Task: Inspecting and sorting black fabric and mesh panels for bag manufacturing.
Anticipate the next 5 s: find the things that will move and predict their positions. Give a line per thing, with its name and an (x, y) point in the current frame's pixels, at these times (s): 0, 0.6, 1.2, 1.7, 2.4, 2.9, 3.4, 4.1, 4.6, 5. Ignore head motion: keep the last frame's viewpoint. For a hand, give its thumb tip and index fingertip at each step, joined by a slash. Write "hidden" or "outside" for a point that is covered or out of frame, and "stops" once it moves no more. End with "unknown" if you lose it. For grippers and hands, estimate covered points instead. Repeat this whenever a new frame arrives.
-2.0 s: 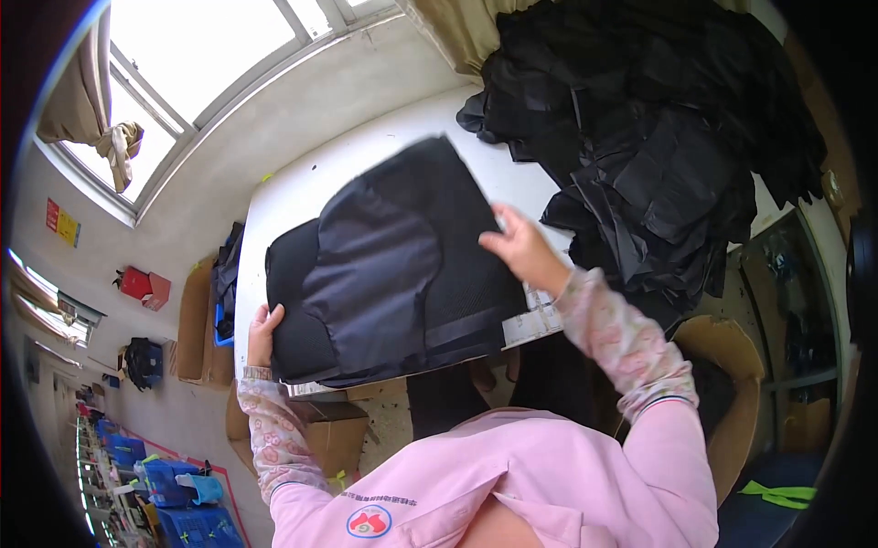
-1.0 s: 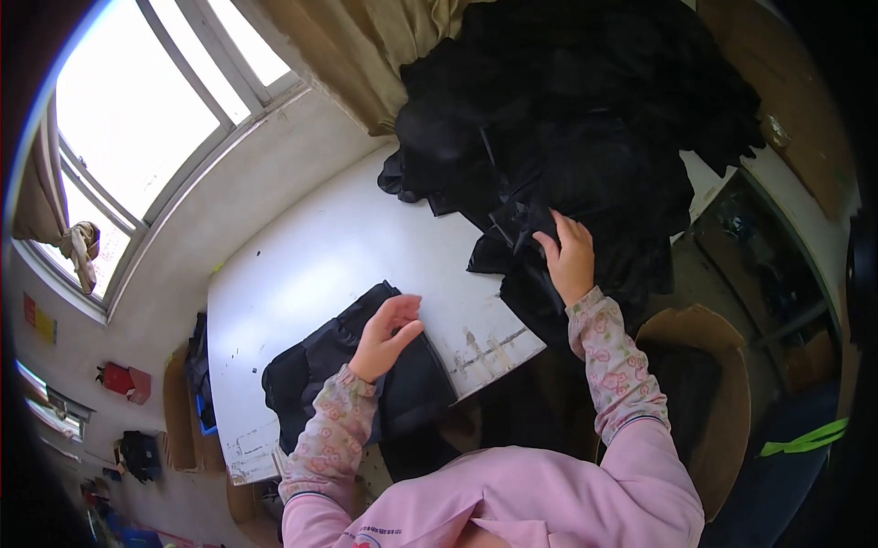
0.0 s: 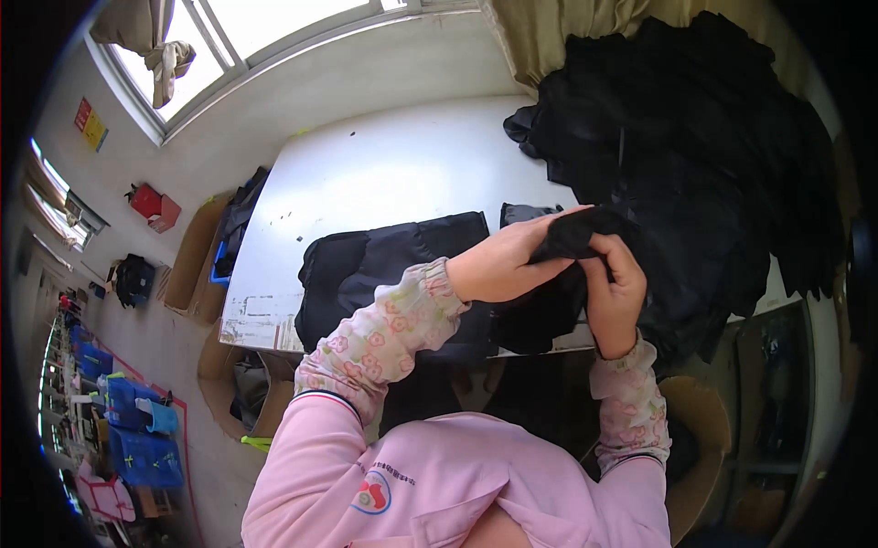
black fabric and mesh panel: (576, 267) (587, 316) (571, 329) (564, 338) (656, 267) (556, 285) (578, 278) (580, 309) (566, 257) (443, 253)
left hand: (572, 274)/(586, 205) (539, 296)/(533, 296) (551, 249)/(575, 255) (515, 221)/(526, 232) (491, 300)/(532, 297) (547, 291)/(575, 303) (468, 257)/(492, 264) (412, 252)/(451, 245) (491, 227)/(493, 235) (489, 281)/(490, 290)
right hand: (583, 257)/(585, 236) (663, 248)/(678, 225) (589, 282)/(600, 245) (602, 294)/(614, 282) (747, 156)/(725, 142) (632, 221)/(636, 221) (681, 222)/(675, 230) (699, 239)/(695, 242) (537, 3)/outside (355, 22)/(397, 0)

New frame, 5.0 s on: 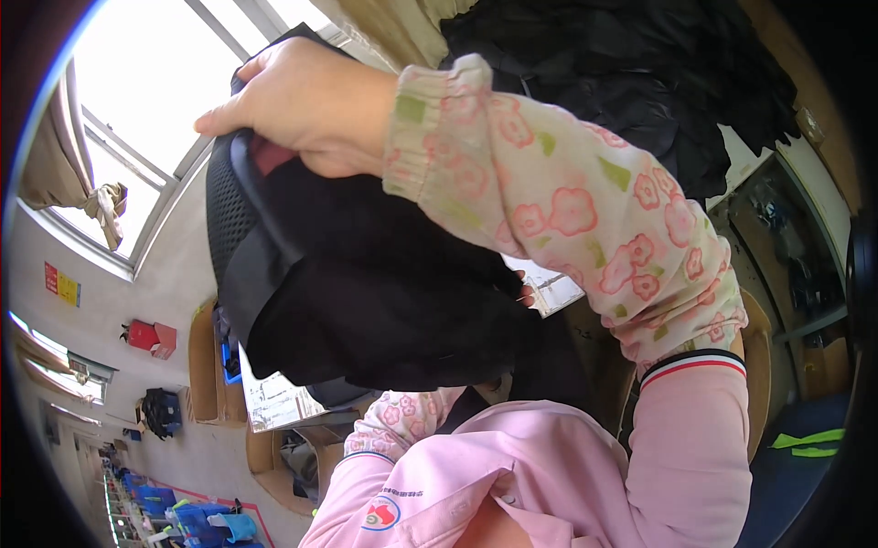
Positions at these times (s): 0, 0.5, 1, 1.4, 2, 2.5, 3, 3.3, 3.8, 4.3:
black fabric and mesh panel: (377, 274) (350, 270) (376, 311) (384, 304) (371, 312) stops
black fabric and mesh panel: hidden hidden hidden hidden (612, 211) (545, 231) (527, 278) (513, 283) (527, 307) (516, 295)
left hand: (456, 278)/(460, 286) (280, 330)/(277, 318) (377, 327)/(356, 302) unknown
right hand: (204, 136)/(238, 91) (419, 204)/(413, 160) (448, 293)/(460, 271) (419, 219)/(430, 222) (580, 220)/(588, 215) (508, 206)/(523, 209) (493, 212)/(512, 199) (531, 243)/(526, 223) (545, 200)/(549, 196) (537, 236)/(540, 223)

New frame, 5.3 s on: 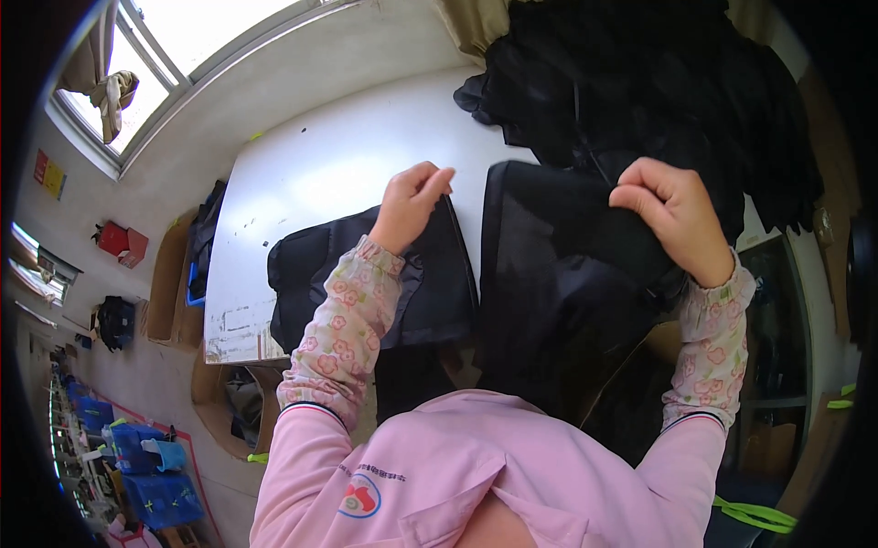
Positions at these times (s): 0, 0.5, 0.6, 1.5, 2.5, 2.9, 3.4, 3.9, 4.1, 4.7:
black fabric and mesh panel: (569, 281) (582, 177) (557, 178) (601, 239) (461, 198) (433, 186) (370, 282) (369, 264) stops
black fabric and mesh panel: hidden hidden hidden hidden hidden hidden hidden (648, 200) (636, 201) (622, 201)
left hand: (461, 190)/(458, 195) (493, 258)/(529, 253) (508, 234)/(540, 233) (572, 146)/(576, 95) (482, 199)/(476, 185) (324, 243)/(345, 236) (284, 309)/(270, 305) (515, 486)/(550, 491) (550, 485)/(575, 492) (596, 337)/(601, 318)
right hand: (623, 191)/(627, 193) (706, 41)/(674, 34) (681, 61)/(651, 54) (582, 152)/(580, 122) (413, 53)/(428, 72) (473, 33)/(450, 40) (494, 246)/(500, 228) (636, 221)/(640, 214) (611, 216)/(621, 217) (583, 160)/(588, 160)

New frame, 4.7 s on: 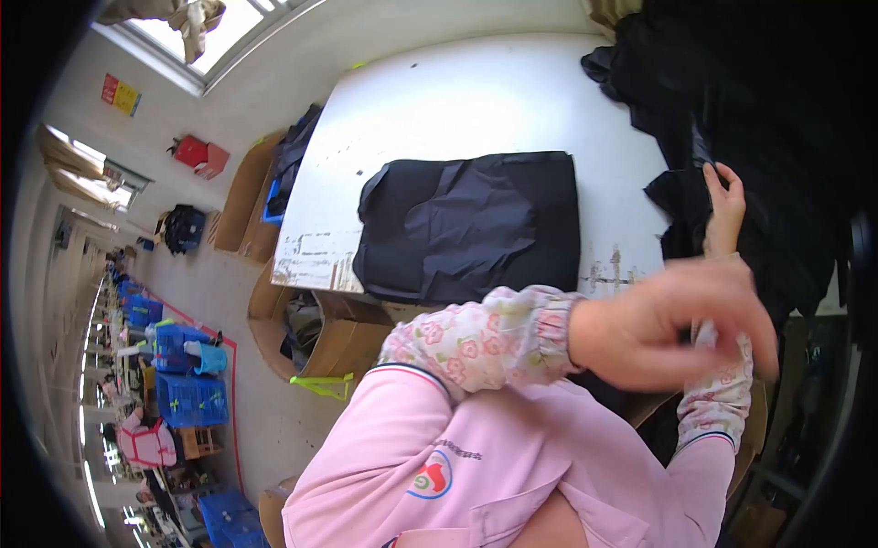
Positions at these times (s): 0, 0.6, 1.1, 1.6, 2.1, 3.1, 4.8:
black fabric and mesh panel: (734, 219) (667, 236) (635, 263) (648, 295) (671, 312) (760, 213) (679, 164)
left hand: (713, 374)/(726, 357) (615, 204)/(620, 195) (608, 198)/(613, 180) (614, 243)/(623, 228) (630, 305)/(660, 280) (562, 225)/(589, 226) (569, 179)/(583, 188)
right hand: (706, 164)/(709, 165) (623, 226)/(663, 182) (634, 234)/(645, 213) (720, 212)/(718, 210) (710, 195)/(717, 192) (814, 144)/(800, 138) unknown

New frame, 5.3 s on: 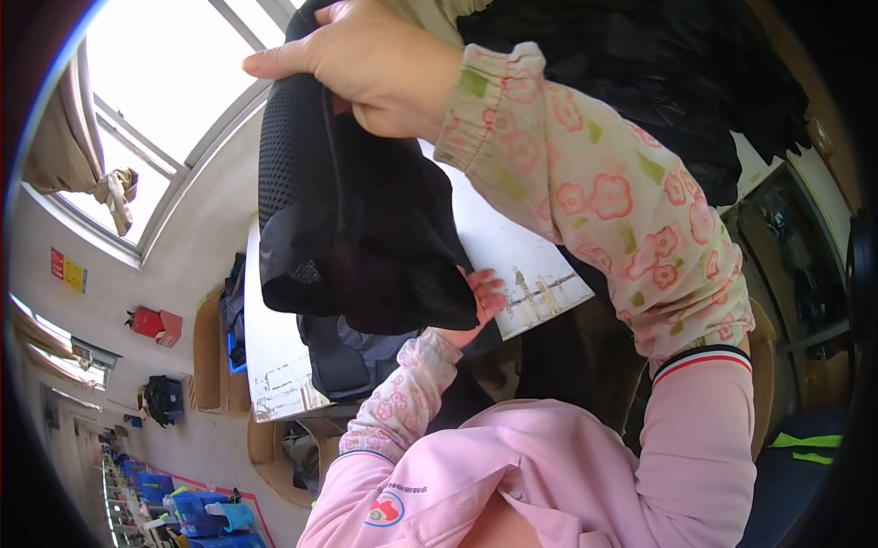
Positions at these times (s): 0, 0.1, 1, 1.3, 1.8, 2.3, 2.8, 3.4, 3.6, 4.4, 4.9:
black fabric and mesh panel: (364, 219) (367, 206) (412, 182) (459, 188) (355, 247) (391, 299) (377, 306) stops
black fabric and mesh panel: hidden hidden hidden hidden hidden hidden hidden hidden hidden (553, 228) (531, 256)
left hand: (467, 285)/(488, 280) (506, 318)/(516, 309) (466, 219)/(448, 192) (498, 323)/(496, 327) (450, 269)/(467, 262) (312, 331)/(308, 328) (297, 332)/(288, 333) (554, 324)/(555, 287) (570, 318)/(567, 270) (578, 315)/(572, 272) (506, 219)/(514, 226)
right hand: (249, 73)/(291, 55) (272, 60)/(316, 37) (340, 64)/(387, 41) (413, 5)/(433, 8) (243, 27)/(272, 35) (457, 263)/(464, 227) (613, 222)/(630, 172) (557, 189)/(566, 175) (523, 194)/(530, 182) (562, 221)/(569, 202) (568, 250)/(562, 238)

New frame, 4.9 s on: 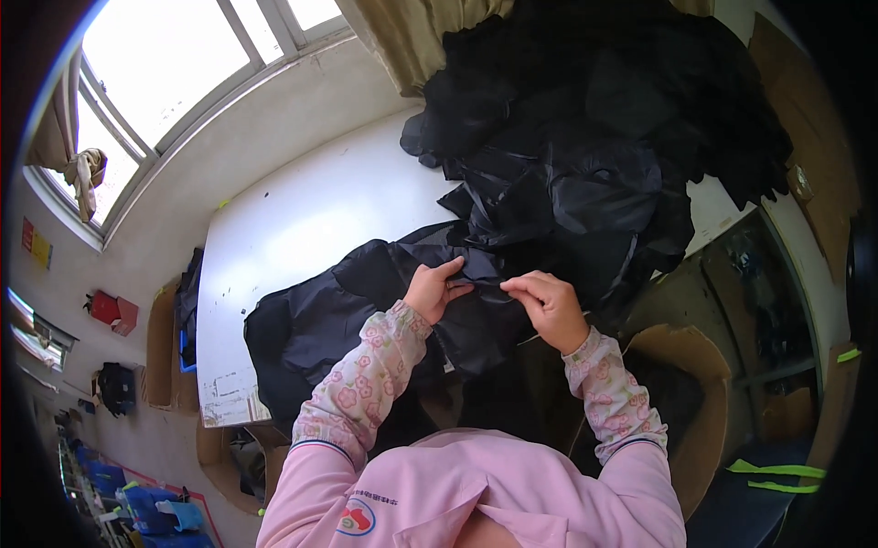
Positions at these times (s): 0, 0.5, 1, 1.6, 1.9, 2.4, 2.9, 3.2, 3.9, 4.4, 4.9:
black fabric and mesh panel: (480, 295) (468, 286) (486, 242) (470, 263) (479, 321) (485, 333) (476, 338) (457, 320) (495, 229) (476, 289) (501, 253)
left hand: (459, 253)/(466, 260) (452, 221)/(462, 227) (464, 354)/(422, 289) (480, 290)/(487, 269) (399, 247)/(416, 235) (431, 311)/(443, 280) (401, 236)/(419, 234) (360, 224)/(374, 220) (465, 293)/(491, 285) (428, 300)/(465, 322) (413, 307)/(413, 269)
right hand: (518, 293)/(512, 282) (507, 337)/(463, 305) (524, 192)/(512, 182) (463, 224)/(468, 194) (540, 319)/(511, 261) (545, 282)/(529, 253) (486, 277)/(482, 250) (508, 257)/(506, 243) (595, 126)/(556, 120) (525, 242)/(532, 232) (577, 183)/(575, 182)

